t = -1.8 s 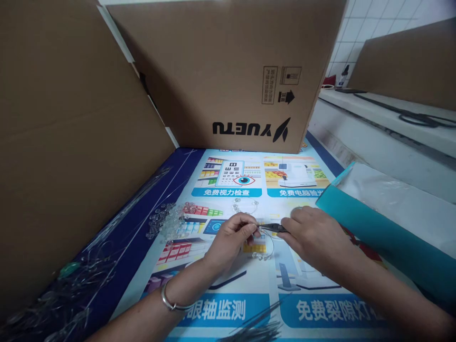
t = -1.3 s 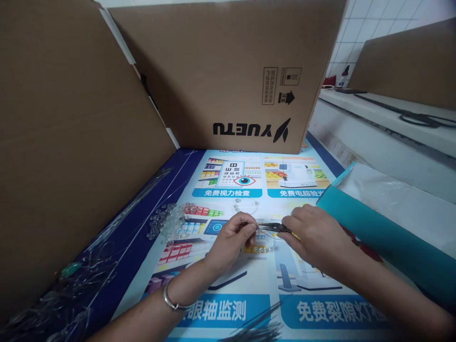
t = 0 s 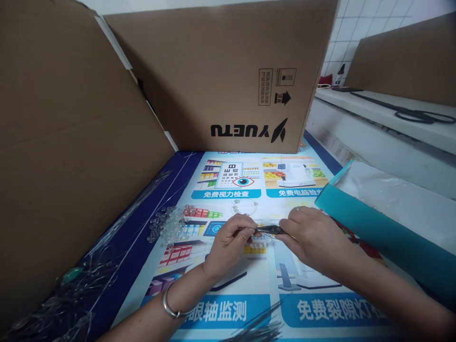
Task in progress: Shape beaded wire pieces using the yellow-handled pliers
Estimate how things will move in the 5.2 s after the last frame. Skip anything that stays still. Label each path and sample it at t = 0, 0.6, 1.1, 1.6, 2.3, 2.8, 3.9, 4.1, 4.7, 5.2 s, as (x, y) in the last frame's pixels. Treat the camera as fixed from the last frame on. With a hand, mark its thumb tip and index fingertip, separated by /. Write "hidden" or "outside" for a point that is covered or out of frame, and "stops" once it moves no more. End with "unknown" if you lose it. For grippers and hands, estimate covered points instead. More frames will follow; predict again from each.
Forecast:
beaded wire piece: (257, 239) (257, 239) (257, 240) (256, 240) (254, 234) (251, 232) (231, 225) (232, 226) (237, 227) (245, 239)
left hand: (252, 229)/(256, 231) (253, 230)/(256, 231) (253, 230)/(257, 231) (254, 229)/(257, 231) (252, 225)/(256, 226) (250, 220)/(254, 225) (223, 198)/(230, 204) (223, 198)/(229, 204) (232, 203)/(235, 210) (252, 223)/(250, 229)
right hand: (280, 234)/(286, 234) (280, 235)/(288, 237) (281, 235)/(288, 236) (280, 233)/(287, 235) (279, 231)/(287, 233) (277, 231)/(285, 233) (270, 237)/(280, 233) (271, 236)/(275, 235) (276, 234)/(283, 234) (287, 226)/(284, 226)

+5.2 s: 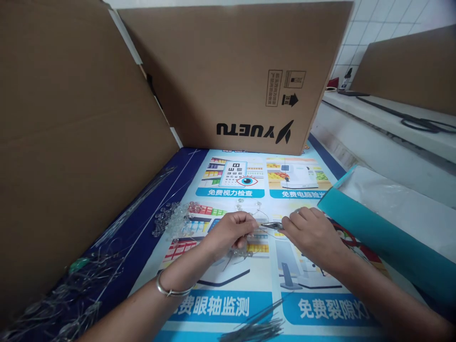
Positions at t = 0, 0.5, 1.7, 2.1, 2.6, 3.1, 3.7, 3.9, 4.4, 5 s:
beaded wire piece: (250, 237) (251, 238) (244, 234) (246, 235) (245, 236) (252, 238) (259, 238) (260, 239) (254, 240) (254, 241)
left hand: (257, 223)/(255, 228) (251, 213)/(250, 219) (245, 209)/(246, 216) (247, 210)/(247, 218) (250, 214)/(248, 218) (258, 224)/(262, 221) (263, 229)/(261, 237) (264, 229)/(263, 236) (256, 219)/(256, 225) (257, 221)/(255, 228)
right hand: (291, 227)/(288, 227) (279, 226)/(282, 229) (283, 236)/(289, 233) (285, 232)/(284, 235) (281, 231)/(287, 231) (280, 236)/(280, 240) (280, 231)/(285, 236) (279, 231)/(284, 236) (276, 236)/(276, 231) (275, 239)/(275, 235)

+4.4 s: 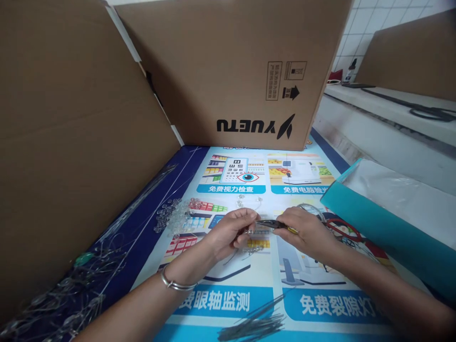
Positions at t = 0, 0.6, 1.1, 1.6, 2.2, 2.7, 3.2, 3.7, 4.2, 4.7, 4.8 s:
yellow-handled pliers: (281, 225) (279, 228) (283, 221) (284, 220) (284, 220) (287, 222) (289, 215) (285, 219) (285, 223) (293, 217) (291, 219)
left hand: (256, 214)/(256, 220) (257, 215)/(255, 223) (261, 229)/(259, 226) (261, 225)/(260, 231) (260, 224)/(258, 230) (258, 219)/(257, 227) (256, 215)/(254, 223) (258, 219)/(257, 226) (260, 220)/(258, 228) (256, 215)/(256, 220) (255, 215)/(255, 221)
right hand: (277, 231)/(277, 227) (275, 234)/(276, 230) (278, 225)/(284, 231) (279, 223)/(287, 232) (279, 224)/(288, 232) (282, 228)/(282, 226) (284, 218)/(283, 216) (282, 226)/(283, 220) (284, 230)/(285, 224) (290, 224)/(291, 222) (287, 225)/(289, 224)

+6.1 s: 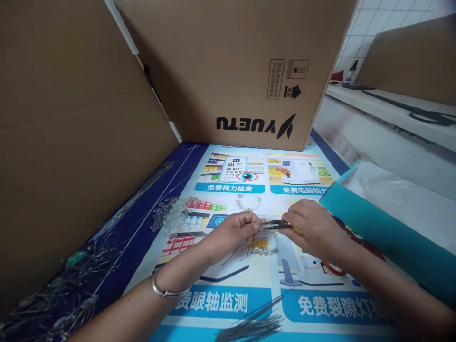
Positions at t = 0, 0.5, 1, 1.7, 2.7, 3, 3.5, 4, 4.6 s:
beaded wire piece: (261, 242) (258, 241) (258, 243) (259, 243) (257, 239) (258, 240) (258, 240) (258, 239) (261, 228)
left hand: (262, 225)/(260, 233) (261, 223)/(258, 231) (260, 223)/(257, 231) (260, 223)/(257, 231) (256, 221)/(256, 228) (257, 223)/(258, 229) (257, 224)/(256, 230) (258, 223)/(257, 229) (251, 212)/(251, 216)

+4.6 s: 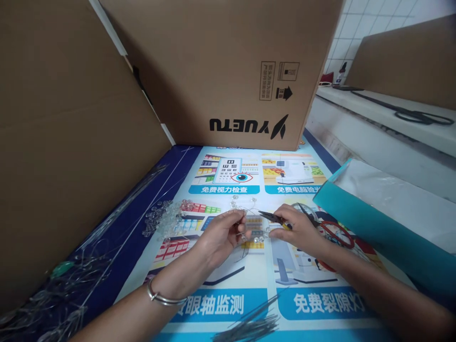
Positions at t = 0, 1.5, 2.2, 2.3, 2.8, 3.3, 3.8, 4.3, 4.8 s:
yellow-handled pliers: (281, 220) (283, 217) (282, 219) (280, 221) (277, 224) (274, 228) (274, 227) (275, 226) (282, 220)
beaded wire piece: (255, 228) (270, 253) (270, 251) (270, 253) (264, 258) (260, 260) (260, 260) (260, 259) (247, 230)
left hand: (245, 213)/(245, 217) (263, 234)/(264, 238) (261, 235)/(266, 235) (261, 234)/(265, 234) (265, 246)/(264, 244) (266, 253)/(267, 249) (262, 252)/(261, 245) (264, 238)/(262, 244) (252, 220)/(252, 225)
right hand: (269, 233)/(275, 223) (277, 225)/(278, 226) (275, 227)/(277, 230) (274, 230)/(276, 232) (269, 233)/(271, 234) (266, 237)/(269, 238) (266, 236)/(269, 237) (267, 233)/(270, 235) (276, 227)/(276, 224)

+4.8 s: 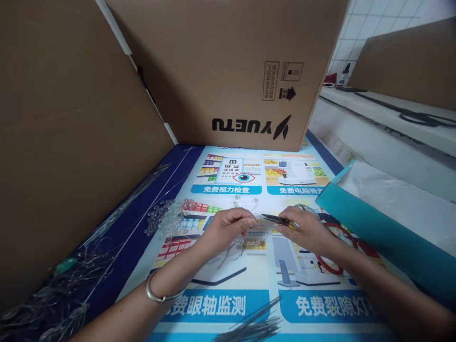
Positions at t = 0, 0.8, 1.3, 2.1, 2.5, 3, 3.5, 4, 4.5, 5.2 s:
beaded wire piece: (249, 231) (252, 230) (253, 230) (256, 231) (254, 231) (255, 231) (256, 231) (259, 234) (258, 233) (256, 229)
left hand: (254, 221)/(255, 226) (252, 226)/(257, 226) (252, 227)/(256, 225) (253, 230)/(257, 229) (251, 228)/(258, 225) (253, 229)/(259, 225) (253, 230)/(260, 226) (254, 239)/(263, 237) (251, 238)/(263, 232) (254, 230)/(262, 224)
right hand: (279, 228)/(278, 225) (281, 231)/(281, 227) (283, 230)/(281, 228) (285, 230)/(284, 227) (283, 231)/(283, 229) (284, 232)/(282, 228) (284, 231)/(282, 227) (287, 229)/(285, 226) (286, 230)/(283, 227) (288, 228)/(289, 231)

